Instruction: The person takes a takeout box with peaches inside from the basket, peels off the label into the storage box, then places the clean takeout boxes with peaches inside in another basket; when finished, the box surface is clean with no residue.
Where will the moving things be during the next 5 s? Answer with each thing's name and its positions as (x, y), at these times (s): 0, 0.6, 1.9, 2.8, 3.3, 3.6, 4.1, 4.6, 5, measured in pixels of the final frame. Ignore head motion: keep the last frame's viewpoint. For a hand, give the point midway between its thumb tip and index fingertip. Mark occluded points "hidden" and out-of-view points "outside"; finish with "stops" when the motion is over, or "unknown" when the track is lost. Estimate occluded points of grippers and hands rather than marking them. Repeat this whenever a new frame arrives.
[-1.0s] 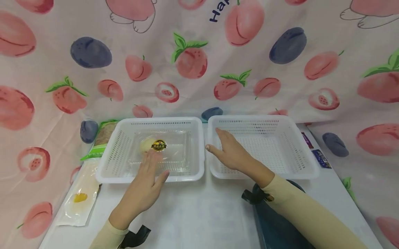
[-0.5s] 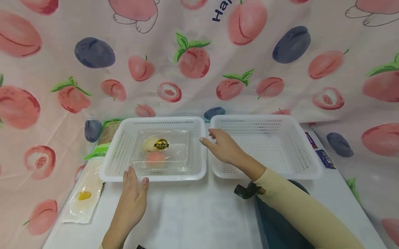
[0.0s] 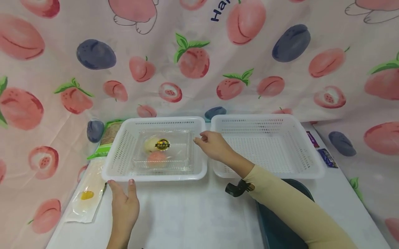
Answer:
clear plastic takeout box with peaches: (163, 151) (163, 151) (157, 149) (158, 145) (163, 136) (168, 136) (177, 140) (189, 154) (198, 163)
round black and gold sticker label: (163, 145) (163, 145) (156, 144) (157, 139) (164, 130) (168, 130) (179, 132) (190, 146) (199, 154)
left hand: (122, 179) (131, 175) (136, 175) stops
right hand: (198, 136) (188, 142) (179, 151) (183, 143) (191, 137) (197, 139) (213, 141) (224, 154) (234, 164)

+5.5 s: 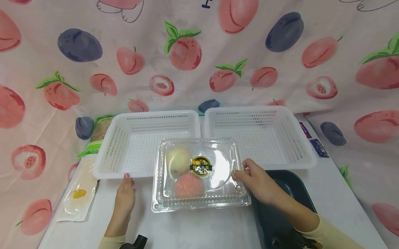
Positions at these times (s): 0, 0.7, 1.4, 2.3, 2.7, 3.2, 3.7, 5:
clear plastic takeout box with peaches: (200, 174) (207, 198) (211, 206) stops
round black and gold sticker label: (201, 167) (207, 191) (208, 200) stops
right hand: (237, 172) (242, 191) (242, 202) (242, 205) (240, 198) (241, 194) (243, 183) (207, 190)

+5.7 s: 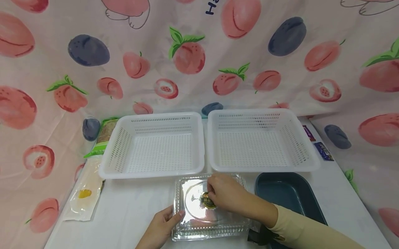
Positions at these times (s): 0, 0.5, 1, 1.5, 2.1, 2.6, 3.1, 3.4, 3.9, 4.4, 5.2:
round black and gold sticker label: (209, 200) (209, 200) (208, 198) (212, 187) (233, 183) (254, 185) (271, 193) (275, 200) (276, 205) stops
right hand: (213, 194) (212, 194) (212, 191) (216, 182) (235, 179) (256, 181) (272, 187) (276, 193) (277, 198) stops

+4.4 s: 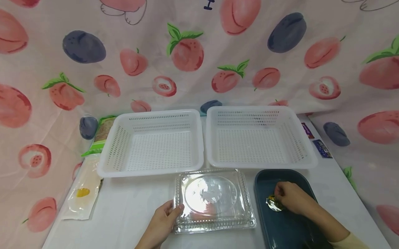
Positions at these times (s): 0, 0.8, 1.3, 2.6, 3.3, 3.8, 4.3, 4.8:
right hand: (276, 197) (274, 197) (276, 197) (289, 161) (319, 148) (312, 151) stops

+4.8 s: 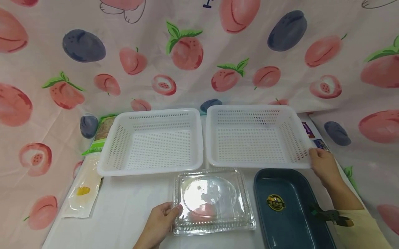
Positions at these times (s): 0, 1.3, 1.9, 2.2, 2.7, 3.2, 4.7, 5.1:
clear plastic takeout box with peaches: (213, 202) (186, 174) (197, 137) (216, 130) (234, 130) (251, 132) (254, 140) (254, 140)
left hand: (181, 204) (150, 179) (164, 144) (184, 137) (205, 133) (222, 135) (234, 141) (233, 141)

